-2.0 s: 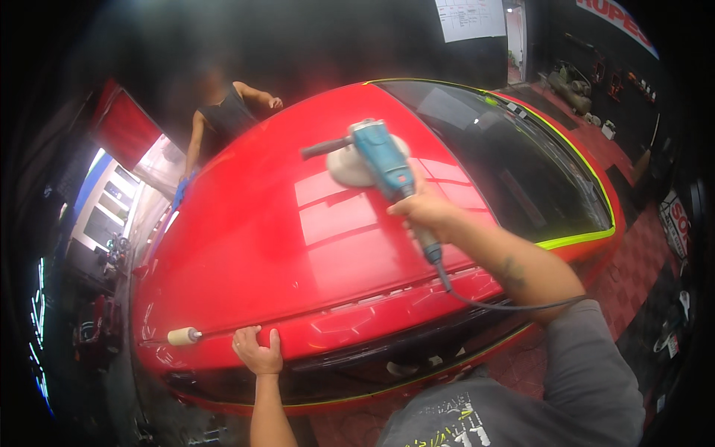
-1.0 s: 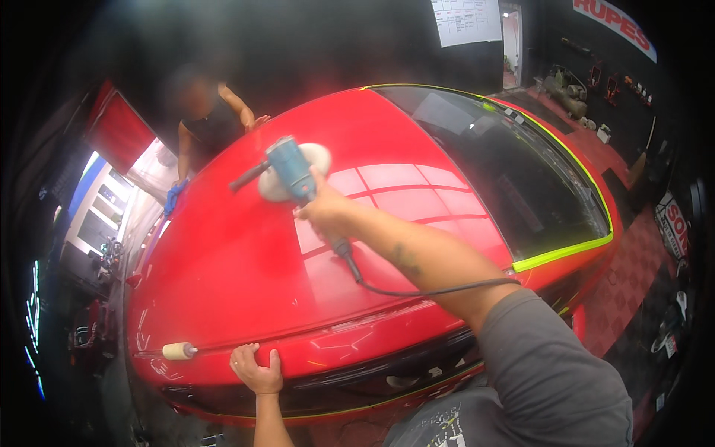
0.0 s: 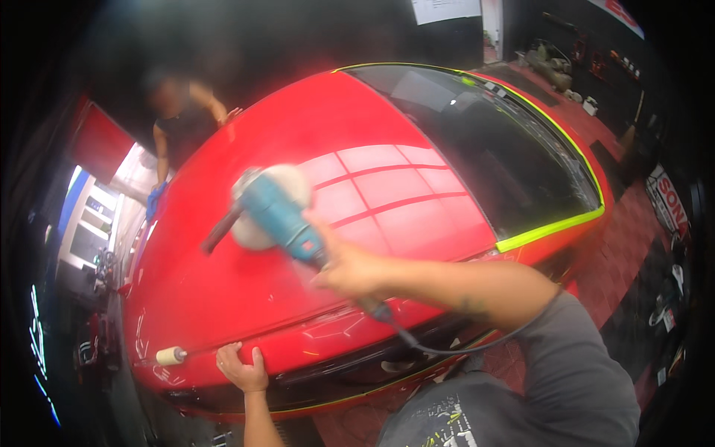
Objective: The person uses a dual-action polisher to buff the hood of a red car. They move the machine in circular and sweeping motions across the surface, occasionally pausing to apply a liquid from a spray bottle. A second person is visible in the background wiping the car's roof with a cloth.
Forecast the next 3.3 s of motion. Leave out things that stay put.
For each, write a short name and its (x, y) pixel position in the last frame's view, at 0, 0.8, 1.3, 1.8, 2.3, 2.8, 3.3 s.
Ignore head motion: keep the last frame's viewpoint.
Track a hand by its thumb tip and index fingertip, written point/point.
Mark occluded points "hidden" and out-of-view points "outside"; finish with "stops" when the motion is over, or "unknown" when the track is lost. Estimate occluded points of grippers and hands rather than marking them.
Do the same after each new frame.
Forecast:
teal electric polisher with wool pad: (275, 215) (408, 152) (351, 105) (258, 152) (372, 182) (319, 238) (267, 284)
left hand: (255, 349)/(240, 346) (259, 343)/(243, 343) (265, 344)/(246, 342) (266, 344)/(247, 343) (262, 338)/(245, 342) (245, 341)/(236, 342) (242, 282)/(284, 261)
right hand: (320, 283)/(313, 209) (432, 209)/(447, 154) (355, 139)/(377, 104) (276, 185)/(284, 138) (422, 236)/(426, 173) (360, 299)/(366, 228) (298, 348)/(308, 278)

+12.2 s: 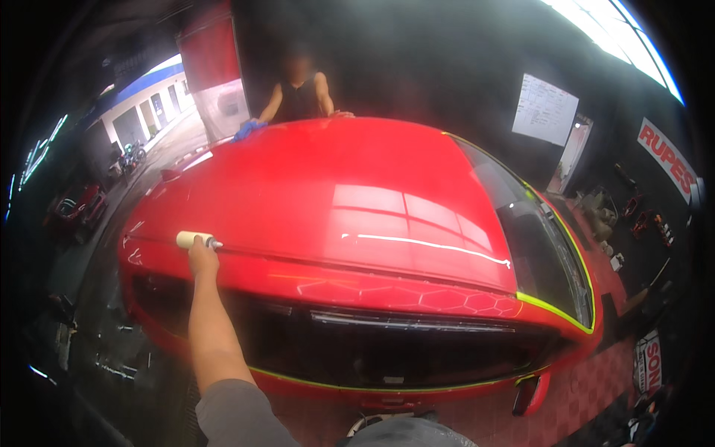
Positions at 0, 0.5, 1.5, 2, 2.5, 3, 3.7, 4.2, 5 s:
teal electric polisher with wool pad: hidden hidden (480, 312) (553, 321) (522, 356) (544, 329) (523, 350) (509, 359) (507, 361)
cream polish squeeze bottle: (197, 240) (190, 222) stops
left hand: (209, 242)/(203, 239) (259, 273)/(243, 267) (481, 373)/(520, 311) (526, 400)/(554, 332) outside/(521, 367) (502, 444)/(532, 372) (470, 438)/(499, 391) (440, 438)/(473, 397) (434, 433)/(466, 393)

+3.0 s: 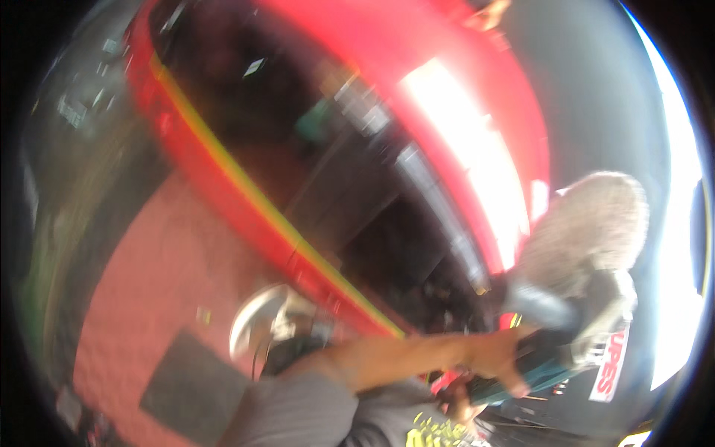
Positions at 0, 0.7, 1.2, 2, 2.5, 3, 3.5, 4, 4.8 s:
teal electric polisher with wool pad: (564, 335) (532, 337) (524, 336) (522, 336) (527, 344) (509, 313) (529, 244) (528, 214) (500, 107)
left hand: (519, 399)/(547, 357) (484, 381)/(503, 355) (454, 366)/(483, 346) (455, 359)/(480, 338) (458, 363)/(475, 343) (478, 344)/(498, 326) (531, 255)/(526, 264) (533, 216)/(528, 224) (491, 93)/(499, 116)
right hand: (459, 389)/(457, 383) (429, 348)/(435, 337) (422, 323)/(426, 311) (428, 317)/(428, 304) (430, 326)/(429, 308) (437, 367)/(436, 335) (506, 298)/(477, 296) (520, 253)/(494, 257) (505, 144)/(479, 150)

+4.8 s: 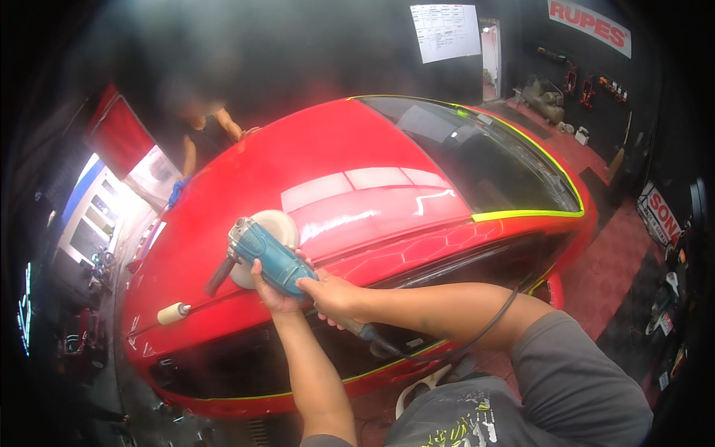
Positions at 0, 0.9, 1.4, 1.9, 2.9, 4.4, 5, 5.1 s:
teal electric polisher with wool pad: (268, 257) (366, 236) (285, 278) (415, 250) (333, 294) (329, 302) (492, 244) (480, 246)
left hand: (255, 261)/(284, 242) (356, 233)/(382, 224) (268, 278)/(299, 260) (424, 253)/(440, 246) (334, 292)/(359, 276) (310, 293)/(336, 272) (498, 230)/(517, 228) (485, 235)/(502, 231)
right hand: (299, 278)/(311, 289) (401, 302)/(407, 282) (325, 327)/(332, 306) (478, 282)/(471, 306) (402, 309)/(404, 323) (404, 351)/(390, 312) (567, 297)/(549, 271) (557, 301)/(539, 275)

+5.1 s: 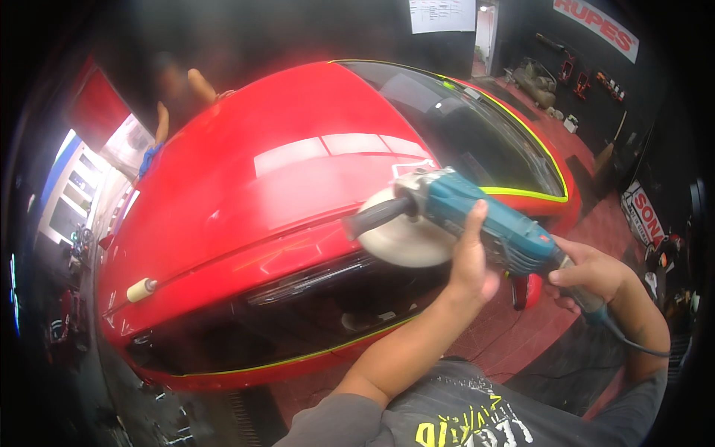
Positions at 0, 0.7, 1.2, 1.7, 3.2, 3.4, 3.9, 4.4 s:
teal electric polisher with wool pad: (469, 215) (402, 248) (399, 217) (414, 188) (403, 173) (355, 187) (392, 187) (416, 180)
left hand: (476, 203)/(492, 201) (383, 247)/(412, 237) (388, 213)/(411, 217) (398, 186)/(415, 204) (390, 170)/(413, 170) (333, 186)/(370, 181) (383, 186)/(402, 197) (407, 181)/(422, 195)
right hand: (549, 282)/(530, 252) (473, 306)/(447, 289) (430, 273)/(415, 290) (399, 248)/(379, 259) (431, 207)/(420, 235) (368, 244)/(382, 250) (360, 273)/(371, 257) (371, 258)/(382, 247)

